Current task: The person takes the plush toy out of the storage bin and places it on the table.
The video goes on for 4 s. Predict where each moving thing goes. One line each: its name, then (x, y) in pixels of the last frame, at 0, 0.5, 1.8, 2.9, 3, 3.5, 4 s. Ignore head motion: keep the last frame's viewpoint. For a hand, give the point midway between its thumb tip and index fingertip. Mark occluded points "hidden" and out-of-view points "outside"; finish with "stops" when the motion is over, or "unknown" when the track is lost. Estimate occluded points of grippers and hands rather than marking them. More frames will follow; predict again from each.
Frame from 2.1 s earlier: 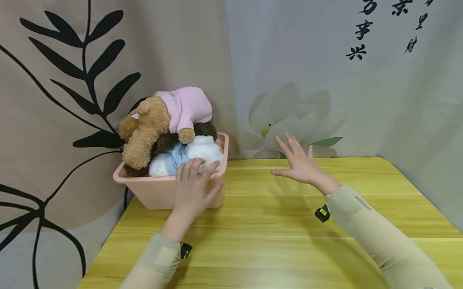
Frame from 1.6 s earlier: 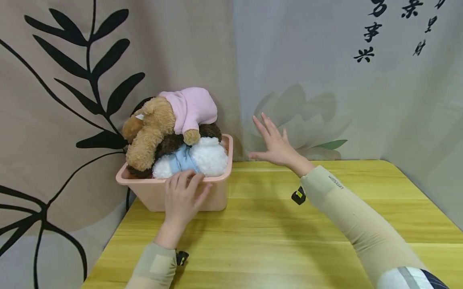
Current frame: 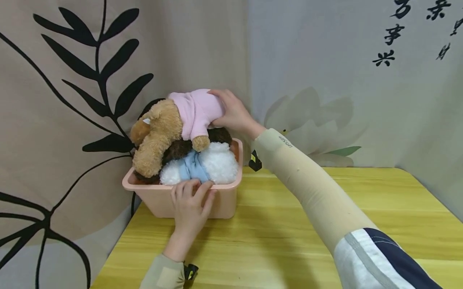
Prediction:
tan teddy bear in pink hoodie: (182, 118) (187, 106) (211, 88) (276, 62) (290, 62) (301, 130) (287, 154)
right hand: (207, 108) (219, 92) (244, 73) (303, 38) (315, 37) (300, 101) (281, 131)

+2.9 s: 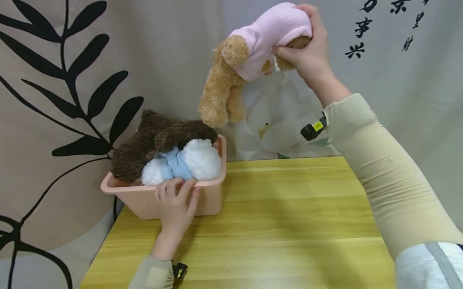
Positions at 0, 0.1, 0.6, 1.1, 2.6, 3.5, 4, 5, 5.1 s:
tan teddy bear in pink hoodie: (245, 58) (259, 57) (278, 124) (266, 148) (256, 146) stops
dark brown teddy bear: (163, 138) (163, 138) (163, 138) (163, 138) (163, 138) (157, 124) (185, 87) (181, 108) (181, 109)
right hand: (276, 32) (288, 31) (279, 95) (262, 125) (200, 118) (192, 109) (215, 59) (216, 88) (214, 92)

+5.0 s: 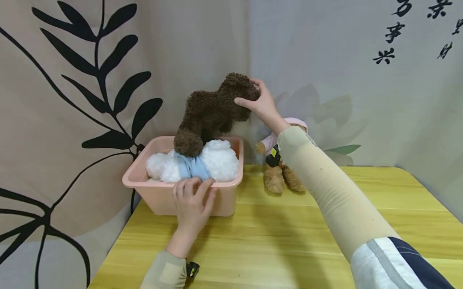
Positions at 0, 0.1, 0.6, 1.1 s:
dark brown teddy bear: (213, 110) (212, 111) (206, 114) (228, 93)
right hand: (238, 89) (235, 93) (223, 98) (244, 58)

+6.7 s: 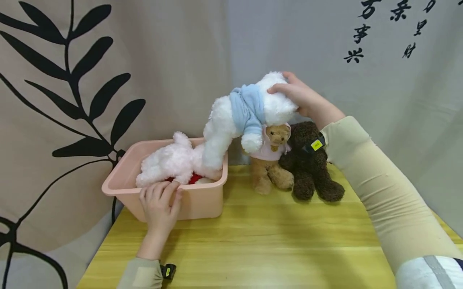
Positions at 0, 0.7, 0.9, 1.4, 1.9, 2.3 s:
white teddy bear in blue hoodie: (246, 110) (195, 140) (193, 141) (183, 143) (201, 121) (260, 93)
right hand: (269, 81) (221, 129) (219, 139) (201, 142) (223, 106) (284, 66)

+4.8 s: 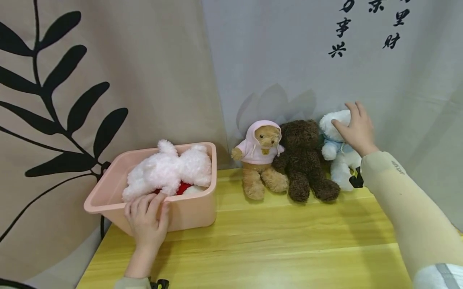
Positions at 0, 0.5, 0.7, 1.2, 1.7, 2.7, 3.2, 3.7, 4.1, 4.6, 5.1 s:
pale pink teddy bear: (167, 170) (167, 170) (167, 170) (167, 170) (167, 170) (150, 160) (183, 142) (174, 153) (162, 155) (157, 158) (171, 136)
right hand: (335, 110) (230, 122) (191, 127) (179, 131) (178, 149) (159, 133) (189, 97) (189, 111) (172, 129) (166, 133) (176, 102)

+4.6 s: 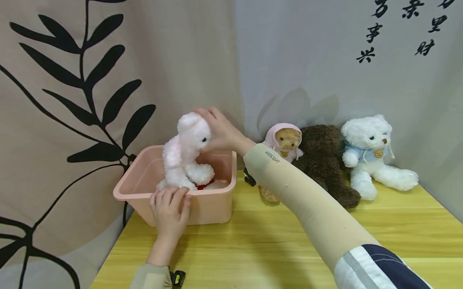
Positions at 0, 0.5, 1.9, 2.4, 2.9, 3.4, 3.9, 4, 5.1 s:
pale pink teddy bear: (182, 153) (199, 133) (301, 184) (299, 192) (299, 195) stops
right hand: (193, 130) (204, 101) (296, 146) (292, 161) (290, 161) (292, 151) (258, 133) (249, 128) (199, 140)

